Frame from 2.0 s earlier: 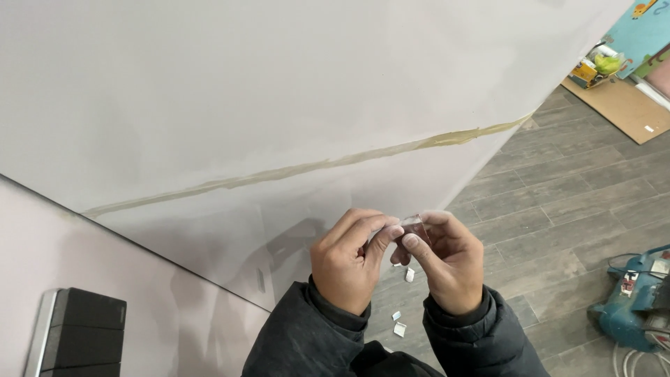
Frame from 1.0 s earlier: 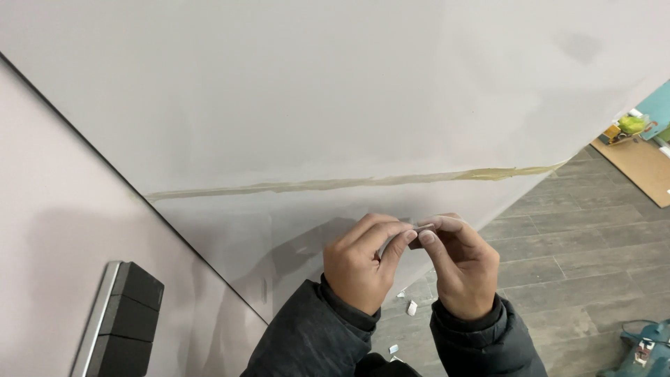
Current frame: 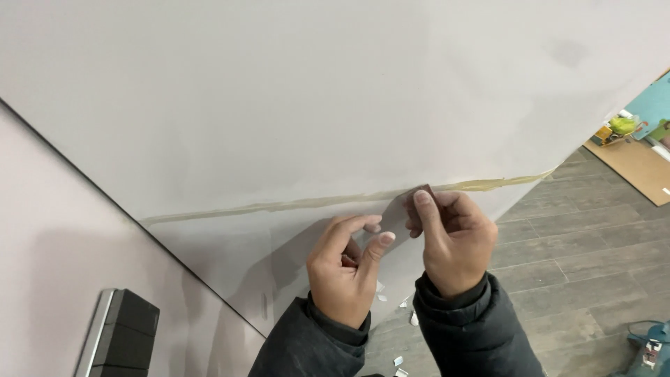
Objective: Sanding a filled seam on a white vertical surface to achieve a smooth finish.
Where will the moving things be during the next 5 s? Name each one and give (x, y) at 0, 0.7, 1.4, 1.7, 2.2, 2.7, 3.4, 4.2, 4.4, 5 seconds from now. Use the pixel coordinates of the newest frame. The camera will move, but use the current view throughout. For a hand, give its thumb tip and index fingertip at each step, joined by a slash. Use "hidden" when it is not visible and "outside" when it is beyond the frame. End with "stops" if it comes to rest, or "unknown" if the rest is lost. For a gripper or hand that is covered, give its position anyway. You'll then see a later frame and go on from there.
small folded brown-grey sandpaper: (421, 201) (391, 205) (386, 218) (408, 200) (413, 202) (401, 200) (415, 199) (402, 211) (396, 215) (441, 199)
red sandpaper with blue-printed white backing: hidden (327, 264) (323, 263) (321, 265) (327, 272) (328, 274) (326, 278) (329, 278) (328, 279) (333, 281)
left hand: (390, 234)/(383, 222) (360, 234)/(362, 236) (355, 227)/(357, 232) (355, 229)/(357, 234) (360, 235)/(362, 240) (358, 241)/(363, 242) (358, 243)/(362, 245) (360, 244)/(365, 245) (359, 243)/(364, 245) (364, 247)/(368, 249)
right hand: (421, 197)/(419, 209) (394, 198)/(397, 199) (379, 202)/(387, 210) (387, 197)/(394, 204) (381, 197)/(391, 204) (388, 193)/(394, 213) (401, 191)/(407, 210) (394, 199)/(403, 217) (390, 199)/(398, 209) (414, 190)/(420, 207)

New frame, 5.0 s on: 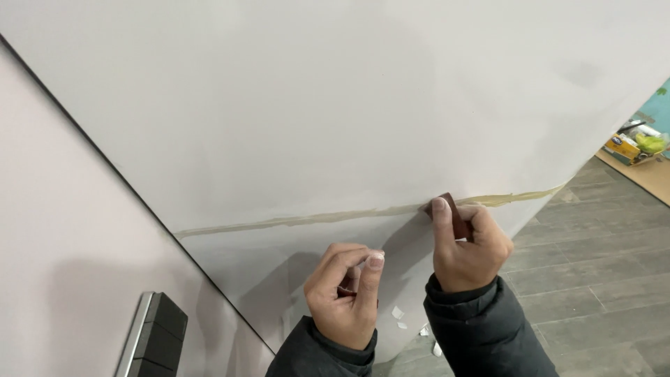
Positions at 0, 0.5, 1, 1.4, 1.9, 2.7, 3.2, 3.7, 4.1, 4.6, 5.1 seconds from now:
small folded brown-grey sandpaper: (450, 213) (438, 213) (417, 222) (450, 210) (438, 211) (413, 227) (417, 227) (455, 220) (462, 248) (475, 259) (443, 271)
left hand: (375, 257)/(380, 260) (377, 258)/(382, 257) (376, 258)/(381, 259) (378, 259)/(384, 264) (383, 262)/(388, 260) (379, 257)/(382, 251) (383, 258)/(384, 251) (393, 256)/(379, 228) (418, 249)/(395, 220) (398, 249)/(370, 222) (434, 275)/(432, 262)
right hand: (423, 205)/(430, 222) (423, 208)/(430, 231) (415, 211)/(419, 223) (426, 205)/(432, 221) (423, 206)/(430, 228) (417, 213)/(419, 227) (423, 211)/(424, 229) (455, 212)/(452, 226) (468, 238)/(464, 254) (485, 250)/(476, 263) (444, 277)/(439, 270)

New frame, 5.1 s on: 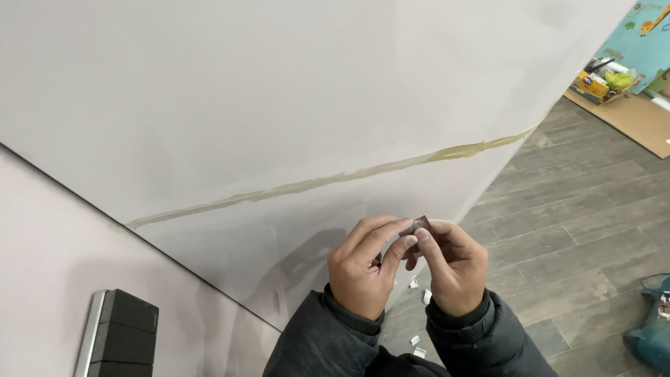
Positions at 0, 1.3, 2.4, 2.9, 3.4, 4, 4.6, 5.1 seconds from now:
small folded brown-grey sandpaper: (419, 228) (418, 240) (407, 204) (397, 183) (393, 191) (400, 182) (383, 192) (398, 186)
left hand: (409, 234)/(407, 221) (413, 242)/(411, 238) (367, 217)/(367, 211) (332, 208)/(336, 206) (329, 211)/(333, 204) (335, 211)/(338, 205) (336, 221)/(336, 209) (330, 217)/(333, 210)
right hand: (421, 234)/(416, 227) (431, 233)/(408, 239) (388, 199)/(393, 201) (376, 179)/(391, 181) (377, 182)/(389, 185) (380, 178)/(393, 189) (376, 179)/(388, 192) (382, 177)/(393, 184)

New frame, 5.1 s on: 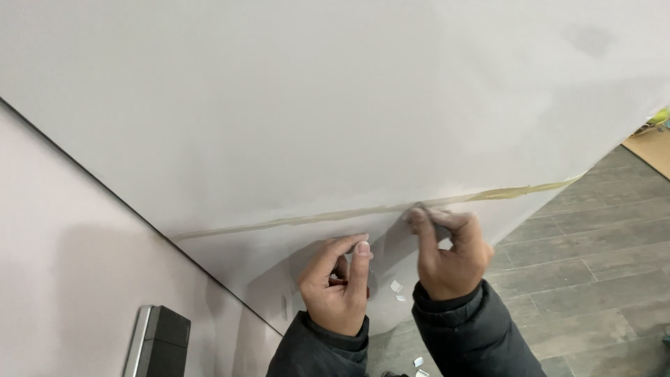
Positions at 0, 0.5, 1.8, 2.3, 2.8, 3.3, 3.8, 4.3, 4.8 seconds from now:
small folded brown-grey sandpaper: (433, 222) (452, 220) (427, 224) (420, 226) (423, 224) (428, 220) (448, 220) stops
red sandpaper with blue-printed white backing: (337, 280) (350, 287) (333, 284) (332, 287) (332, 290) (330, 294) (334, 300) stops
left hand: (364, 247)/(366, 239) (378, 255)/(381, 247) (360, 253)/(363, 241) (357, 253)/(361, 244) (351, 253)/(354, 242) (350, 259)/(354, 247) (357, 261)/(361, 250) (360, 261)/(365, 251) (361, 263)/(367, 252)

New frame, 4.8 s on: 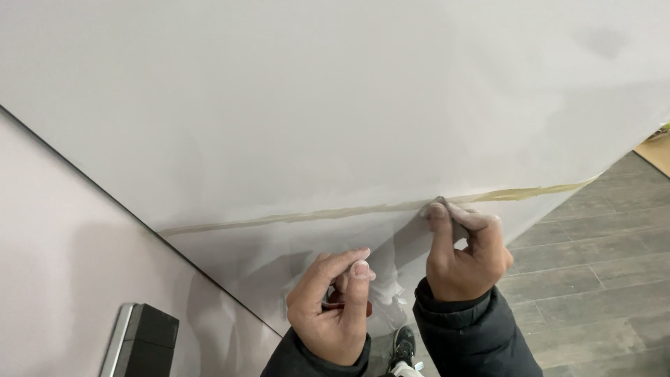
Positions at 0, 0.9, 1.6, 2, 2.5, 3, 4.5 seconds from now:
small folded brown-grey sandpaper: (451, 219) (434, 217) (433, 215) (396, 220) (441, 216) (444, 224) (499, 222)
red sandpaper with blue-printed white backing: (335, 305) (337, 302) (341, 307) (339, 306) (333, 290) (395, 287) (244, 297)
left hand: (360, 265)/(366, 253) (363, 265)/(369, 251) (367, 270)/(372, 256) (366, 269)/(368, 251) (358, 256)/(346, 227) (425, 257)/(420, 234) (180, 249)/(215, 241)
right hand: (425, 207)/(435, 218) (407, 208)/(418, 220) (401, 205)/(412, 218) (383, 214)/(398, 223) (424, 206)/(438, 217) (431, 214)/(449, 223) (483, 204)/(494, 217)

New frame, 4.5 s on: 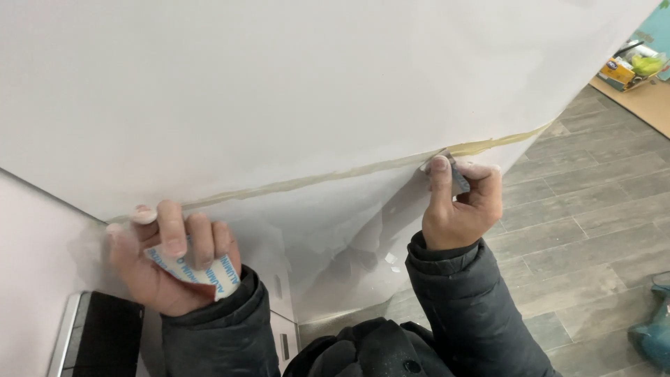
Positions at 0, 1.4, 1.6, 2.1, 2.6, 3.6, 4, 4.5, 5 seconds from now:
small folded brown-grey sandpaper: (454, 174) (393, 97) (382, 98) (376, 97) (394, 99) (456, 175) (449, 174) (432, 174) (447, 168)
red sandpaper with blue-printed white backing: (194, 272) (229, 76) (257, 87) (285, 107) (276, 119) (253, 142) (272, 180) (297, 190) (296, 184)
left hand: (120, 231)/(150, 219) (245, 45)/(253, 73) (270, 67)/(259, 90) (293, 97)/(284, 110) (289, 112)/(278, 122) (287, 75)/(264, 31) (299, 111)/(288, 72) (310, 123)/(295, 78) (309, 124)/(300, 83)
right hand: (438, 158)/(449, 170) (375, 88)/(388, 90) (371, 94)/(381, 88) (364, 94)/(375, 89) (380, 91)/(391, 92) (439, 164)/(445, 170) (439, 162)/(449, 165) (421, 160)/(430, 162) (448, 151)/(454, 151)

